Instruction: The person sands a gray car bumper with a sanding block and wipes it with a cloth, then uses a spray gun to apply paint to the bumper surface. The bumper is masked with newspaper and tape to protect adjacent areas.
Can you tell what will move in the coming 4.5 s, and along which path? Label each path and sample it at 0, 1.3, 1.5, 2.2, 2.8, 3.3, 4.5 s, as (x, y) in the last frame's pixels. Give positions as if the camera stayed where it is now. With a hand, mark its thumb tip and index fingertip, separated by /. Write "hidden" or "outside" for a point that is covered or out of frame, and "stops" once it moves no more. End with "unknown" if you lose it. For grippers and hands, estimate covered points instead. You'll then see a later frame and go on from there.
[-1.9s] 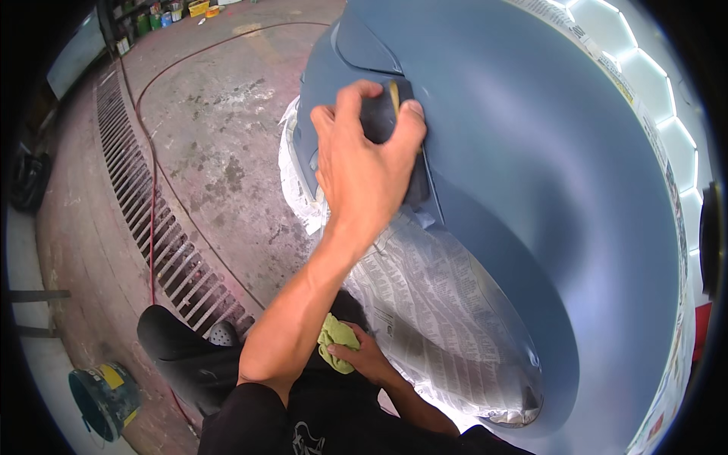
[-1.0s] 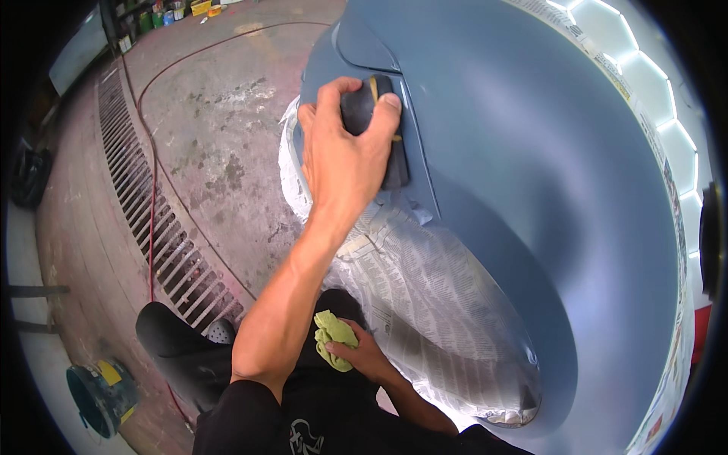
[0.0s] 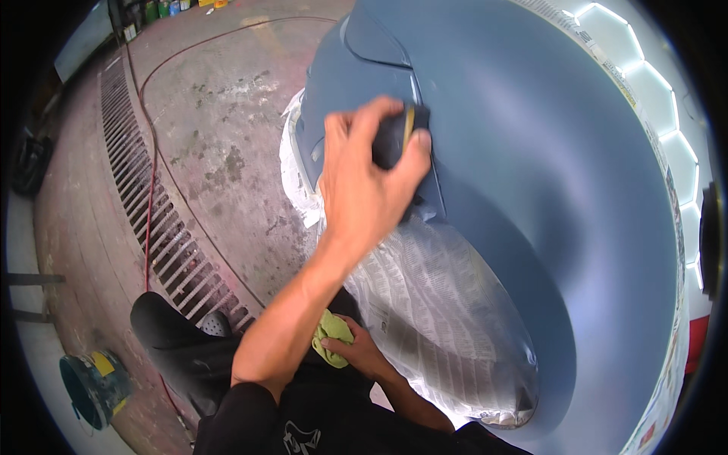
black sanding block: (402, 148) (403, 139) (401, 131) (401, 130) (257, 208) (249, 219) (325, 166)
yellow-green cloth: (331, 338) (333, 336) (332, 335) (331, 335) (335, 315) (439, 137) (326, 276)
left hand: (422, 141)/(393, 108) (427, 119)/(385, 94) (422, 110)/(383, 88) (422, 105)/(381, 84) (266, 192)/(252, 176) (253, 203)/(247, 195) (328, 197)/(325, 151)
right hand: (322, 341)/(326, 318) (320, 338)/(324, 314) (320, 339)/(324, 314) (321, 339)/(324, 313) (326, 329)/(340, 287) (423, 178)/(424, 97) (326, 296)/(323, 265)

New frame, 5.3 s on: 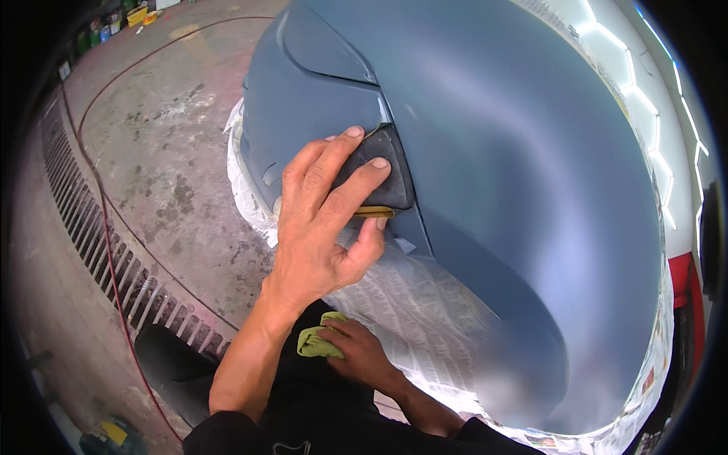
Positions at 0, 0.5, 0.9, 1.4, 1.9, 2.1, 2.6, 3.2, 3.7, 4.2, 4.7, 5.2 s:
black sanding block: (373, 173) (374, 164) (364, 124) (366, 129) (353, 127) (256, 169) (198, 222) (177, 224) (188, 227) (193, 234) (249, 241) (363, 154)
yellow-green cloth: (322, 338) (317, 340) (315, 340) (314, 346) (313, 352) (321, 356) (382, 151) (274, 145) (454, 168) (369, 126) (324, 362) (327, 376)
left hand: (365, 209)/(381, 155) (362, 197)/(374, 144) (360, 180)/(372, 125) (365, 173)/(371, 118) (362, 153)/(349, 103) (272, 179)/(245, 141) (208, 229)/(191, 206) (184, 228)/(169, 209) (197, 232)/(182, 210) (200, 236)/(186, 215) (268, 242)/(241, 210) (388, 135)/(336, 114)

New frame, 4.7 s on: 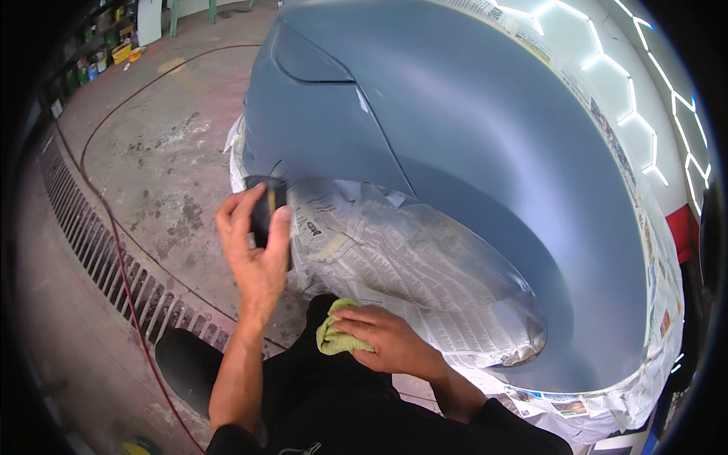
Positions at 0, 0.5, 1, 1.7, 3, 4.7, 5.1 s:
black sanding block: (268, 214) (351, 133) (340, 126) (333, 122) (336, 132) (320, 141) (226, 231)
yellow-green cloth: (341, 329) (346, 348) (342, 353) (343, 354) (342, 357) (344, 359) (393, 146)
left hand: (284, 213)/(261, 189) (367, 116)/(327, 108) (356, 103)/(312, 102) (345, 100)/(308, 97) (346, 102)/(308, 103) (325, 115)/(293, 115) (228, 211)/(210, 207)
right hand: (355, 352)/(335, 326) (359, 367)/(340, 347) (357, 373)/(337, 355) (356, 374)/(339, 356) (356, 377)/(337, 358) (361, 372)/(336, 361) (397, 197)/(370, 152)

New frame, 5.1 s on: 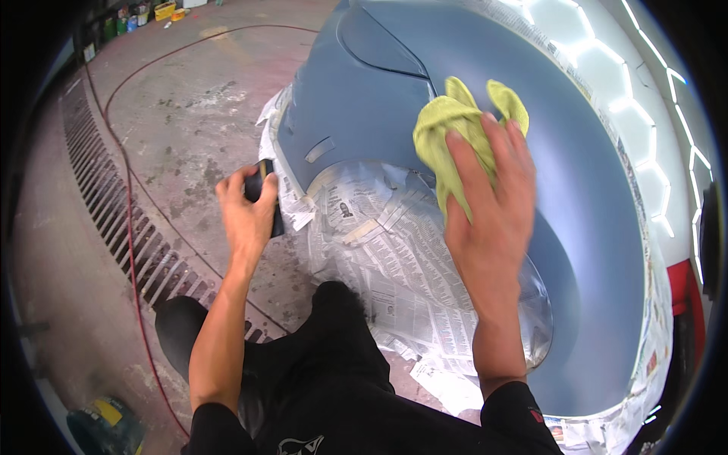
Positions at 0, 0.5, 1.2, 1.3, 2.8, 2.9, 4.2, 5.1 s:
black sanding block: (264, 196) (249, 196) (264, 200) (266, 200) (318, 325) (334, 317) (418, 140) (411, 129)
yellow-green cloth: (464, 142) (386, 104) (459, 162) (460, 161) outside outside (541, 402) (545, 398)
left hand: (271, 175)/(251, 169) (252, 176)/(236, 175) (268, 185)/(251, 181) (269, 185)/(252, 181) (311, 313)/(293, 305) (328, 298)/(308, 291) (429, 126)/(398, 123) (431, 121)/(398, 120)
right hand: (456, 189)/(447, 142) (378, 122)/(375, 89) (445, 194)/(444, 143) (444, 192)/(444, 141) outside outside (535, 414)/(520, 403) (535, 411)/(520, 400)

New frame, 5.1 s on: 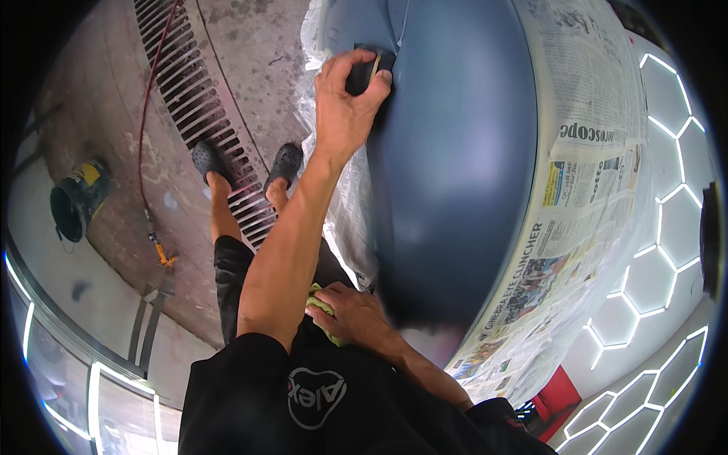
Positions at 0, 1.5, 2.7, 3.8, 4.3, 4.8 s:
black sanding block: (370, 75) (366, 79) (366, 55) (233, 230) (225, 232) (232, 230)
yellow-green cloth: (325, 312) (327, 310) (322, 293) (367, 33) (379, 127) (383, 108)
left hand: (388, 80)/(370, 60) (385, 80)/(369, 61) (379, 58)/(364, 44) (234, 221)/(231, 215) (229, 225)/(226, 217) (236, 221)/(233, 213)
right hand: (309, 310)/(316, 297) (311, 306)/(320, 295) (327, 308)/(312, 287) (363, 66)/(357, 47) (373, 166)/(364, 142) (374, 150)/(362, 124)

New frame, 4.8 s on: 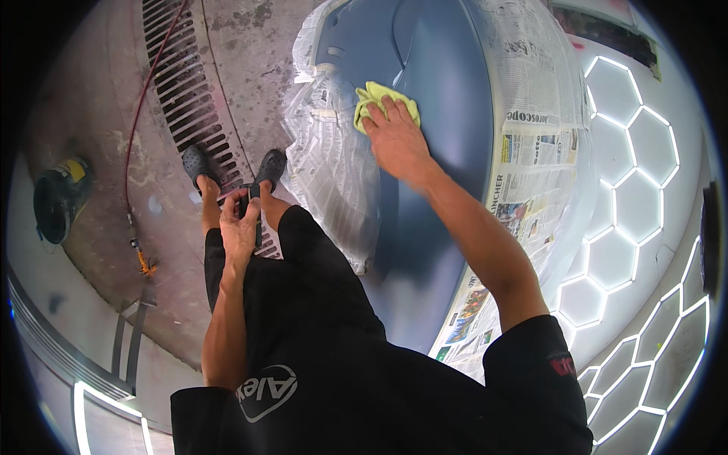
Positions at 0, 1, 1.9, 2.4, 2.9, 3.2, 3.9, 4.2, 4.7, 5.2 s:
black sanding block: (249, 208) (296, 135) (359, 139) (352, 136) (373, 94) (377, 91) (276, 115) (177, 191) (197, 48) (386, 18)
yellow-green cloth: (384, 108) (317, 209) (334, 251) (331, 250) (333, 256) (333, 254) (321, 248) (307, 230) (272, 230) (306, 180)
left hand: (256, 199)/(249, 194) (280, 114)/(307, 113) (343, 116)/(358, 119) (343, 111)/(350, 109) (385, 98)/(369, 82) (390, 94)/(375, 77) (283, 105)/(270, 103) (179, 177)/(173, 175) (188, 25)/(208, 21) (392, 24)/(382, 5)
right hand: (377, 139)/(368, 120) (328, 187)/(323, 186) (329, 222)/(326, 222) (330, 224)/(326, 224) (327, 229)/(324, 229) (327, 228)/(324, 230) (318, 224)/(315, 231) (298, 219)/(300, 212) (264, 211)/(270, 213) (303, 153)/(299, 167)

